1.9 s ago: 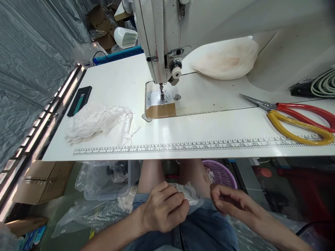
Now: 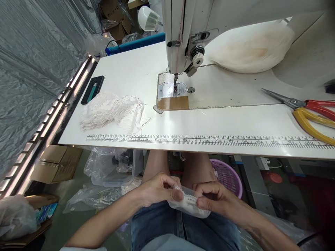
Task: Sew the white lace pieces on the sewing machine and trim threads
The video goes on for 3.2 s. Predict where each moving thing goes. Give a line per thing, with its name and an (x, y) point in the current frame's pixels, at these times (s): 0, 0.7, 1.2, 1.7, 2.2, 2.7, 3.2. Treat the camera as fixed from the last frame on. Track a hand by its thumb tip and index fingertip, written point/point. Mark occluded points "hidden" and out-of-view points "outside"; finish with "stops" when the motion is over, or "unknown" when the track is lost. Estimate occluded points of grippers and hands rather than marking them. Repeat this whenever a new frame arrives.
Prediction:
white lace piece: (188, 202) (195, 215) (183, 188) (157, 131) (164, 118) (163, 108) (162, 104)
left hand: (189, 197)/(179, 203) (208, 223)/(196, 214) (207, 188)/(195, 176) (176, 103)/(166, 108) (169, 102)/(172, 104) (162, 95)/(173, 86) (160, 92)/(168, 90)
right hand: (195, 202)/(200, 210) (215, 222)/(218, 230) (208, 172)/(192, 183) (182, 114)/(174, 119) (181, 102)/(175, 110) (183, 96)/(175, 98) (181, 98)/(175, 94)

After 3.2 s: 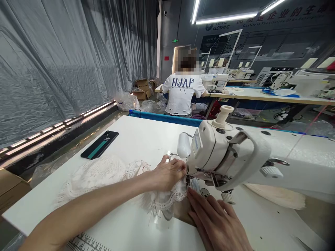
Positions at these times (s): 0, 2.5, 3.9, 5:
white lace piece: (137, 170) (137, 170) (137, 170) (154, 237)
right hand: (195, 209)/(187, 194) outside unknown

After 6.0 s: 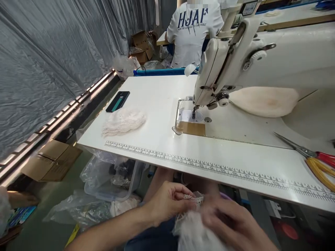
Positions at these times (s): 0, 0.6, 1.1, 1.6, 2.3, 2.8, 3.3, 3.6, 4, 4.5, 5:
white lace piece: (195, 227) (188, 216) (187, 210) (185, 206) (181, 206) (180, 214) (165, 200) (162, 190) (172, 204) stops
left hand: (202, 204)/(196, 202) (194, 207)/(193, 210) (184, 210)/(181, 209) (175, 206)/(172, 208) (175, 213)/(173, 213) (172, 220)/(167, 219) (177, 191)/(167, 193) (170, 186)/(162, 192) (173, 214)/(172, 202) (172, 207)/(172, 211) (170, 216)/(172, 211)

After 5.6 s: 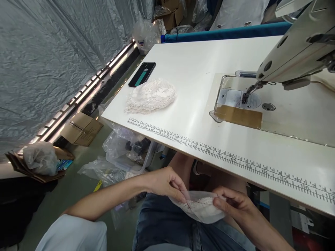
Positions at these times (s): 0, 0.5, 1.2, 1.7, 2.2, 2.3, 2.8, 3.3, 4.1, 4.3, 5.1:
white lace piece: (202, 207) (202, 208) (197, 209) (203, 203) (204, 196) (205, 198) (208, 196) (212, 203) (210, 209) (210, 211) (212, 212)
left hand: (188, 204)/(191, 201) (184, 204)/(189, 201) (193, 211)/(193, 206) (191, 207)/(191, 198) (191, 194)/(192, 189) (192, 197)/(193, 191) (204, 196)/(198, 191) (212, 201)/(206, 196) (211, 207)/(204, 203) (213, 209)/(206, 205) (214, 214)/(206, 207)
right hand: (212, 198)/(211, 204) (207, 198)/(207, 204) (199, 204)/(201, 207) (208, 196)/(208, 198) (217, 191)/(216, 194) (216, 191)/(215, 195) (210, 191)/(208, 193) (209, 195)/(208, 195) (209, 203)/(209, 208) (209, 199)/(212, 210) (210, 206)/(213, 213)

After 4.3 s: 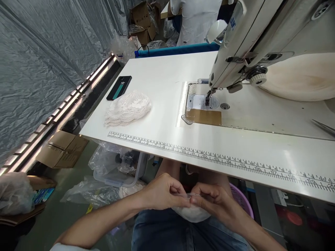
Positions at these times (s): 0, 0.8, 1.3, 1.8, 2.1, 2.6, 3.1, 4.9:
white lace piece: (192, 209) (193, 210) (192, 211) (192, 214) (193, 215) (193, 215) (196, 217) (206, 217)
left hand: (193, 206)/(188, 204) (194, 211)/(189, 206) (197, 211)/(187, 204) (197, 213)/(188, 202) (198, 215)/(193, 208) (195, 215)/(190, 210) (196, 215)/(195, 208) (210, 214)/(209, 205)
right hand: (189, 198)/(194, 207) (190, 204)/(195, 210) (189, 205)/(193, 211) (192, 207)/(198, 216) (194, 209)/(198, 217) (195, 218)/(198, 218) (198, 214)/(202, 221) unknown

